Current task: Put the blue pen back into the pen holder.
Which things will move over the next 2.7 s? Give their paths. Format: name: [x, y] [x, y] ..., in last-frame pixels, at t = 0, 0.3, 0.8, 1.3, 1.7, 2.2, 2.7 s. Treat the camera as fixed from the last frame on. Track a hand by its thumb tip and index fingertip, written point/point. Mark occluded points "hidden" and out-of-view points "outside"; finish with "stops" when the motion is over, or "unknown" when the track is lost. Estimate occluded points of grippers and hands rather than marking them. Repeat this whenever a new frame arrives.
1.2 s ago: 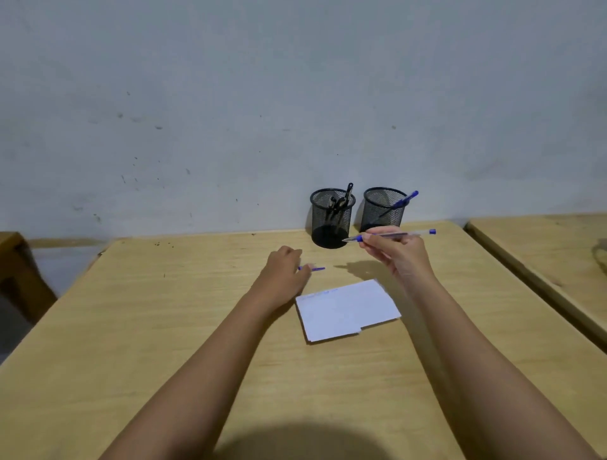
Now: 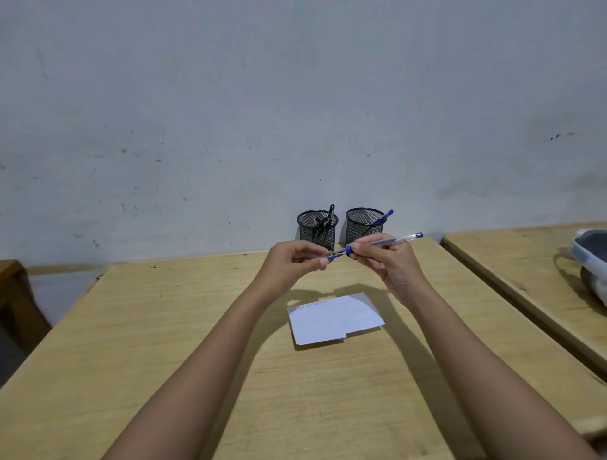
blue pen with clear barrel: [379, 244] [373, 251] [377, 238] [372, 246] [436, 206] [399, 210] [372, 221]
blue pen cap: [328, 257] [330, 254] [340, 241] [360, 215] [467, 191] [419, 199] [385, 206]
left hand: [328, 262]/[330, 254] [328, 255]/[331, 249] [332, 243]/[336, 239] [360, 213]/[360, 207] [376, 234]/[359, 219] [373, 227]/[347, 208] [371, 227]/[349, 210]
right hand: [353, 247]/[354, 244] [344, 253]/[348, 249] [371, 235]/[367, 235] [370, 268]/[370, 255] [420, 206]/[422, 208] [389, 209]/[390, 209] [380, 217]/[383, 211]

